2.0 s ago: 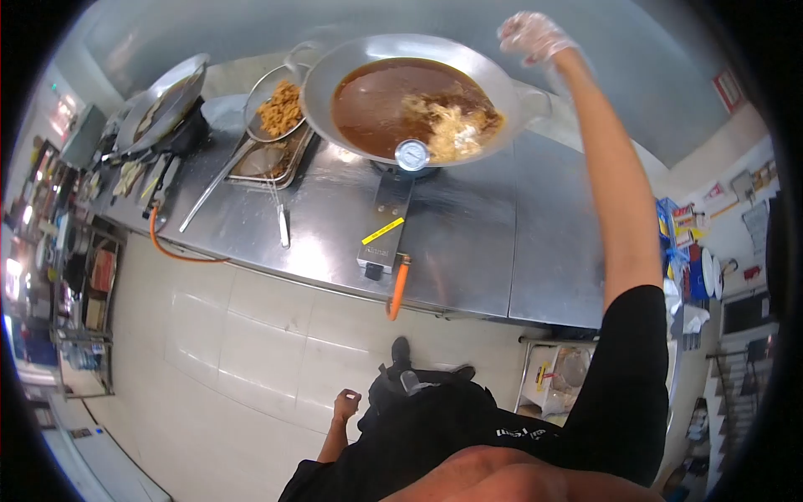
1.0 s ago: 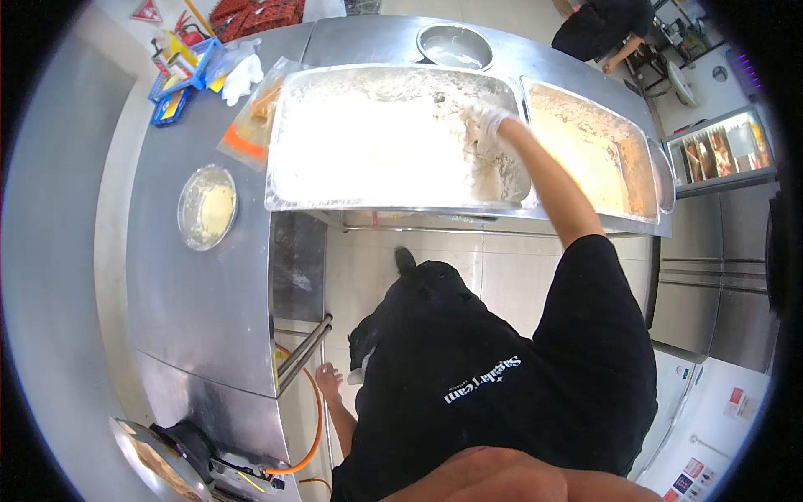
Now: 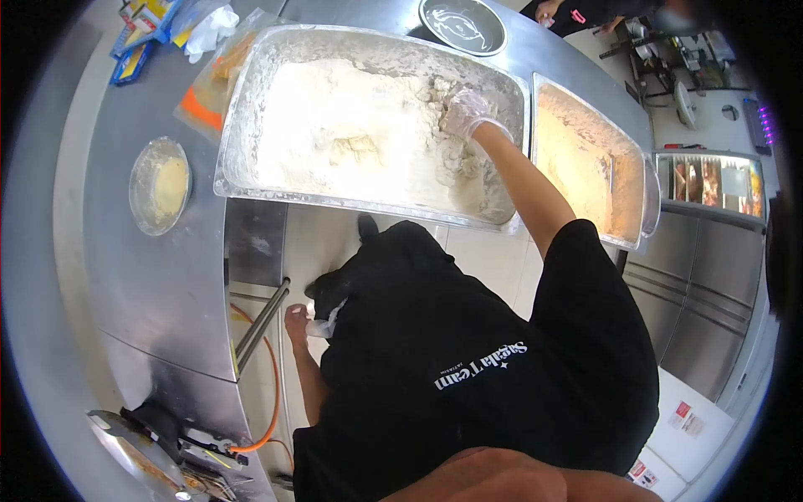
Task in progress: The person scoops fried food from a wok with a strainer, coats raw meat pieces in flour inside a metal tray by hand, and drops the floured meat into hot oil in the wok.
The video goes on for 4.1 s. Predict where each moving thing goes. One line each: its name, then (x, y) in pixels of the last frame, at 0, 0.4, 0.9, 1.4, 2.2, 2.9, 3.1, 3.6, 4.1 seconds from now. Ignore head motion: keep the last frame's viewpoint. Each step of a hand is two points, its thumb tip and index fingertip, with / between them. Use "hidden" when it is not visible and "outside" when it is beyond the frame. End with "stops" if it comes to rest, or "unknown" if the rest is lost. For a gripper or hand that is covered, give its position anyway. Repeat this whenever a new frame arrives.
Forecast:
handful of floured meat pieces: (452, 113) (466, 125) (454, 115) (451, 102) (450, 106) (445, 92) (442, 101) (451, 97) (499, 81)
left hand: (302, 307)/(300, 304) (303, 291)/(301, 291) (306, 284)/(302, 282) (306, 305)/(302, 302) (313, 305)/(306, 302) (313, 309)/(306, 307) (315, 314)/(308, 311) (310, 307)/(301, 303) (312, 319)/(306, 317)
right hand: (449, 121)/(448, 102) (487, 150)/(476, 125) (462, 117)/(458, 100) (473, 97)/(464, 78) (463, 130)/(437, 100) (448, 109)/(440, 77) (432, 119)/(425, 85) (444, 93)/(442, 80) (491, 75)/(484, 67)

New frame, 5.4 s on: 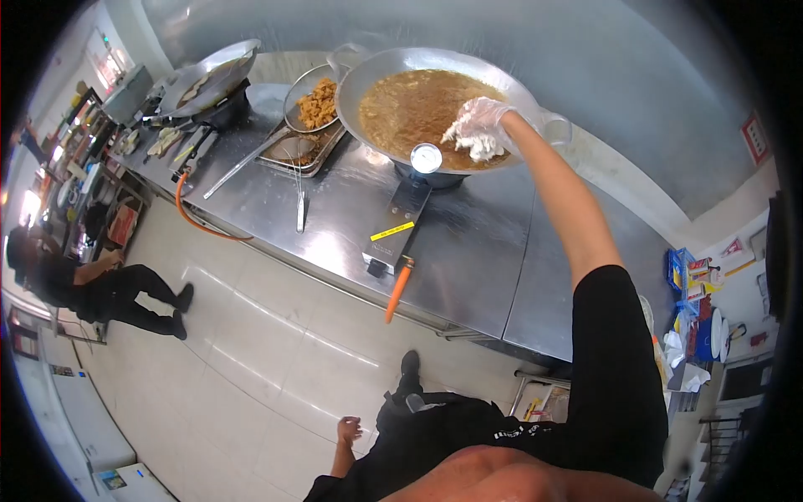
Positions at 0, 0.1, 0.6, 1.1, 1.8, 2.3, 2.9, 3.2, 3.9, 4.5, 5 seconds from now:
left hand: (359, 419)/(357, 419) (366, 419)/(363, 419) (378, 371)/(373, 369) (460, 395)/(464, 391) (488, 405)/(489, 402) (490, 400)/(489, 394) (506, 404)/(504, 400) (493, 405)/(492, 400) (498, 412)/(497, 407) (500, 413)/(499, 408) (491, 410)/(493, 405)
right hand: (462, 137)/(456, 125) (479, 126)/(476, 115) (750, 217)/(746, 194) (652, 485)/(653, 484) (602, 488)/(607, 485) (615, 476)/(616, 473) (601, 500)/(602, 497) (608, 498)/(610, 492) (602, 494)/(612, 483) outside/(604, 489) (605, 494)/(611, 488)

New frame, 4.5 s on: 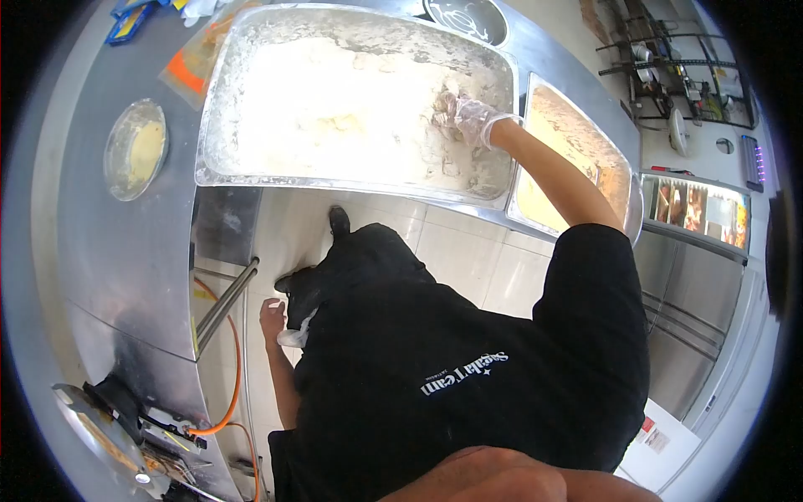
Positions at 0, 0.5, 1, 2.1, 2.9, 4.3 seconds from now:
handful of floured meat pieces: (449, 113) (448, 96) (481, 83) (481, 99) (112, 148) hidden
left hand: (282, 303)/(277, 300) (282, 309)/(276, 305) (276, 309)/(271, 306) (276, 334)/(273, 331) (258, 362)/(257, 362) (285, 400)/(286, 399)
right hand: (465, 126)/(445, 101) (454, 105)/(446, 88) (486, 88)/(481, 78) (482, 81)/(481, 82) (95, 141)/(99, 135) unknown

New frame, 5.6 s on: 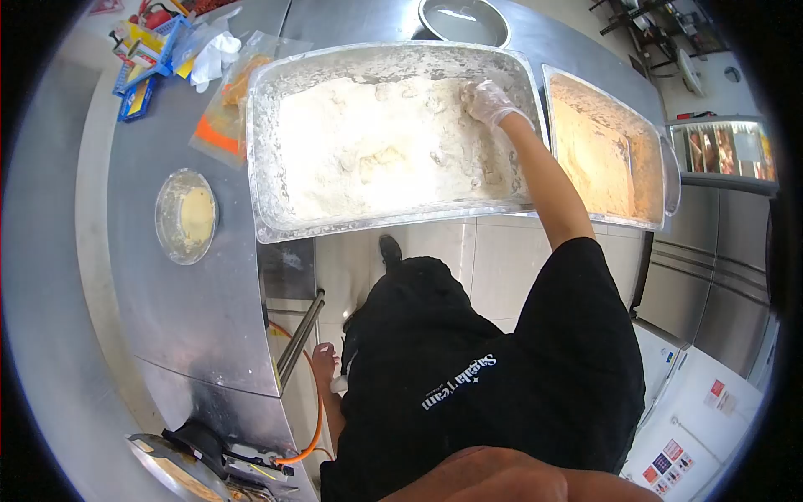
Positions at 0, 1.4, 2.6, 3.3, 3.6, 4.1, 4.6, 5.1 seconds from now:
handful of floured meat pieces: hidden hidden hidden (470, 158) (482, 158) (465, 162) (448, 159) (481, 145)
right hand: (469, 100)/(466, 93) (417, 90)/(410, 79) (445, 113)/(439, 102) (477, 174)/(462, 157) (490, 167)/(478, 154) (475, 184)/(455, 162) (458, 172)/(442, 155) (479, 158)/(475, 147)

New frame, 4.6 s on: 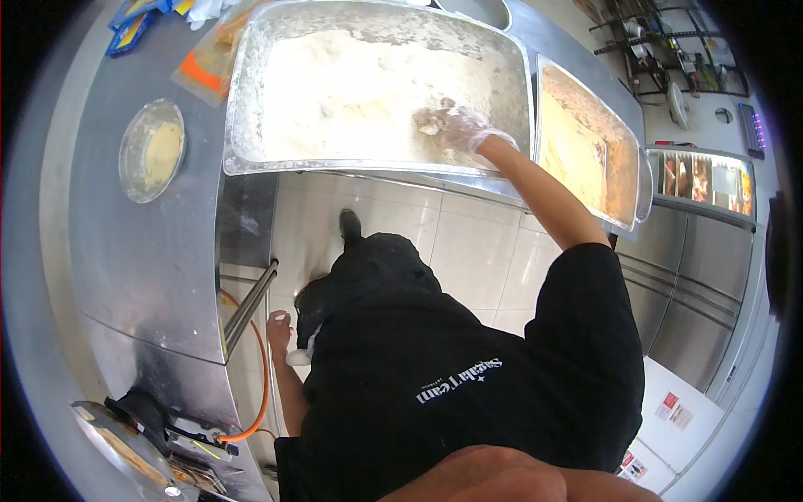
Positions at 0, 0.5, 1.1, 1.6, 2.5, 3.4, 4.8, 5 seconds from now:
handful of floured meat pieces: (433, 122) (467, 114) (468, 119) (434, 57) (128, 460) hidden hidden hidden
left hand: (287, 316)/(285, 313) (294, 317)/(291, 314) (291, 312)/(289, 310) (280, 338)/(280, 338) (337, 395)/(339, 393) (289, 357)/(287, 354) (309, 75)/(316, 74) (291, 86)/(299, 82)
right hand: (441, 135)/(426, 117) (464, 125)/(461, 115) (467, 125)/(465, 119) (405, 50)/(401, 33) (122, 466)/(118, 467) (449, 19)/(445, 9) (375, 62)/(382, 55) (423, 74)/(420, 81)

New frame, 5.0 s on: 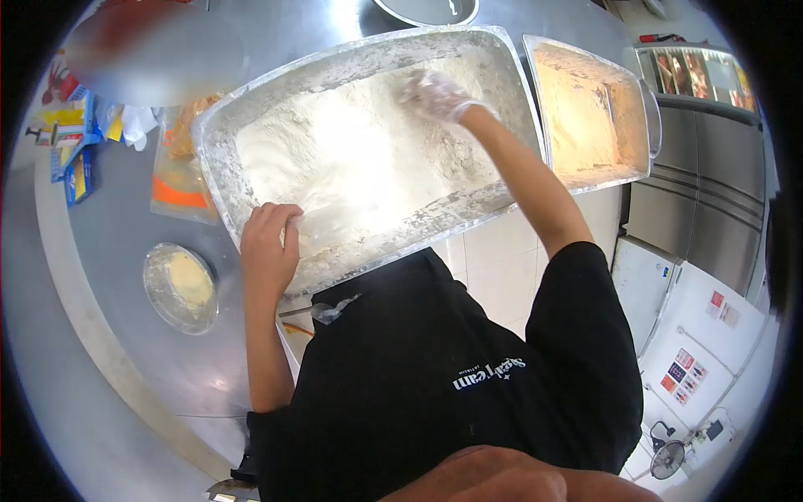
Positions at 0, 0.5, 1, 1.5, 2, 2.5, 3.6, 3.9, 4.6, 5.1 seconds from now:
handful of floured meat pieces: hidden hidden hidden (473, 139) (468, 75) (490, 114) (466, 155) (463, 156) (419, 180) outside
left hand: (291, 224)/(297, 215) (296, 251)/(299, 243) (294, 251)/(297, 242) (291, 250)/(294, 240) (289, 250)/(290, 240) (292, 250)/(291, 241) (296, 258)/(292, 248) (295, 256)/(289, 245) (356, 401)/(345, 401) (412, 401)/(410, 403)
right hand: (405, 100)/(404, 106) (469, 185)/(452, 159) (455, 176)/(455, 158) (467, 152)/(456, 132) (457, 83)/(469, 68) (478, 119)/(479, 107) (470, 160)/(465, 149) (468, 158)/(466, 151) (401, 196)/(389, 177) outside

